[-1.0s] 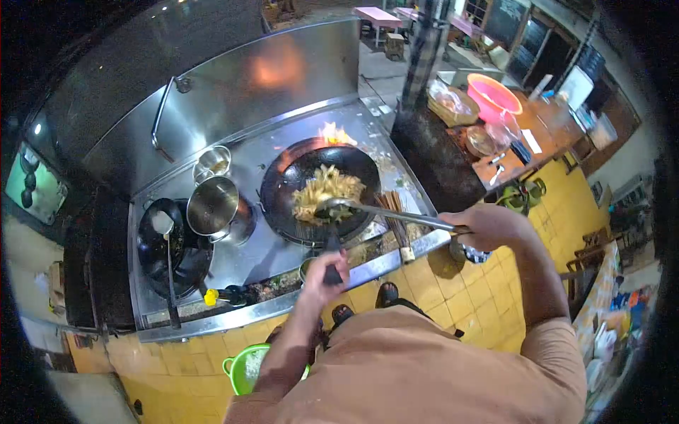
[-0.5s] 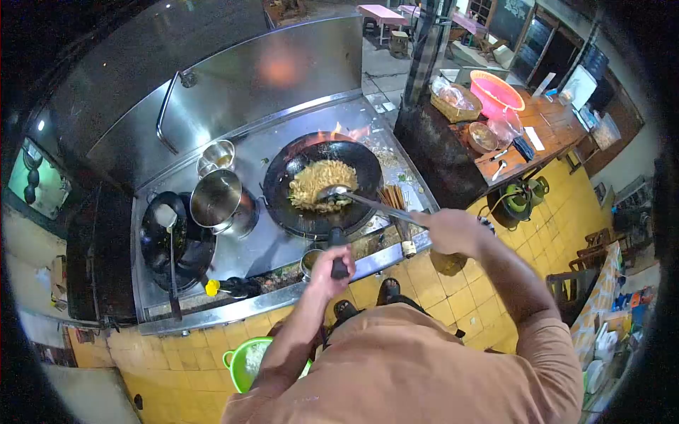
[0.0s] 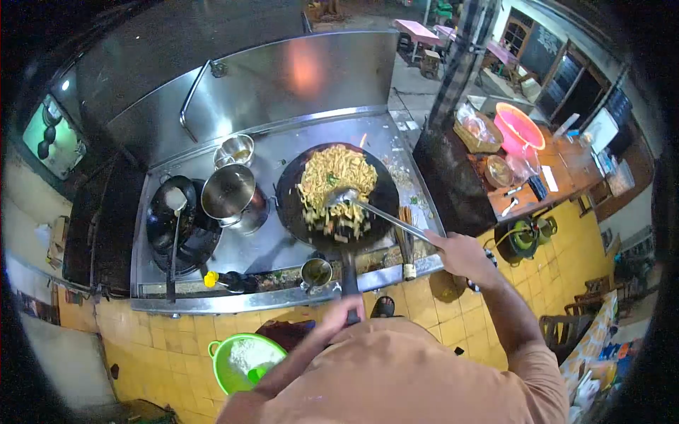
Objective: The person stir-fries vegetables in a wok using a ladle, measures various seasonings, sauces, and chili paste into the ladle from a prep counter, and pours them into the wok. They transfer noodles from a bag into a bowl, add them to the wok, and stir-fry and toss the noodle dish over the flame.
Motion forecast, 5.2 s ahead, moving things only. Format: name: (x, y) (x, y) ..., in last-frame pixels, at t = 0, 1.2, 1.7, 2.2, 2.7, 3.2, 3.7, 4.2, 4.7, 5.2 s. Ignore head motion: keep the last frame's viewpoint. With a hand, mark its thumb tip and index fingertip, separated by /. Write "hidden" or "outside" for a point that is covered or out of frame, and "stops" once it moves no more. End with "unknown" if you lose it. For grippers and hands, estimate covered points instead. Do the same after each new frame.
long steel ladle: (384, 215) (390, 187) (384, 246) (371, 237) (368, 225) (383, 217) (380, 226) (390, 227) (408, 212) (426, 208)
dark sauce bottle with yellow cap: (233, 282) (233, 282) (233, 282) (233, 282) (233, 282) (233, 282) (233, 282) (234, 280) (236, 224) (275, 185)
left hand: (359, 297)/(358, 301) (359, 305)/(359, 304) (361, 289)/(359, 293) (353, 269)/(352, 275) (363, 299)/(361, 304) (364, 301)/(365, 299) (348, 273)/(357, 276) (225, 270)/(207, 279) (245, 224)/(228, 216) (297, 193)/(293, 189)
right hand: (448, 255)/(433, 233) (448, 225)/(436, 205) (455, 273)/(435, 249) (442, 274)/(425, 250) (440, 267)/(424, 240) (435, 283)/(431, 258) (425, 288)/(424, 268) (431, 279)/(430, 260) (430, 278)/(432, 260) (443, 272)/(448, 252)

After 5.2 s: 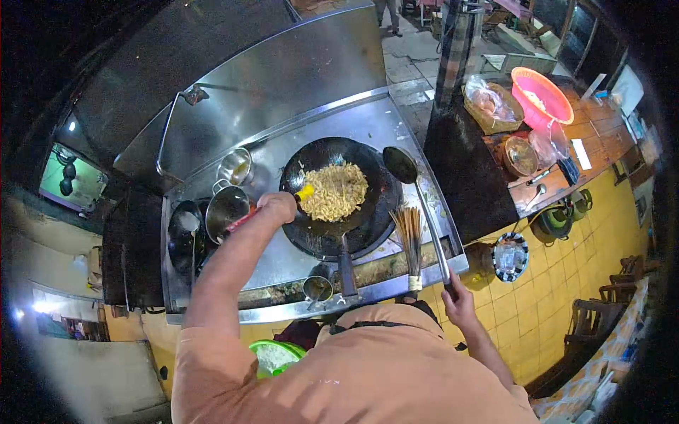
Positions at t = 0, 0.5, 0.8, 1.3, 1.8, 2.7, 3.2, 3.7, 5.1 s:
black wok with noodles: (337, 195) (337, 195) (337, 195) (337, 195) (337, 195) (337, 195) (337, 195) (334, 205) (364, 209)
long steel ladle: (428, 217) (403, 216) (388, 222) (370, 226) (345, 226) (343, 221) (370, 231) (372, 245) (354, 248)
dark sauce bottle with yellow cap: (260, 212) (257, 206) (255, 204) (235, 218) (228, 292) (245, 301) (246, 302) (246, 302) hidden
left hand: (284, 215)/(282, 210) (285, 208)/(282, 203) (284, 202)/(282, 197) (265, 210)/(260, 203) (230, 283)/(222, 279) (241, 296)/(233, 294) (331, 285)/(336, 288) (351, 276)/(350, 279) (370, 323)/(368, 322)
right hand: (445, 292)/(452, 268) (434, 291)/(438, 269) (424, 296)/(427, 273) (410, 295)/(412, 273) (384, 277)/(386, 261) (390, 263)/(389, 250) (410, 273)/(401, 249) (417, 286)/(410, 268) (421, 347)/(422, 342)

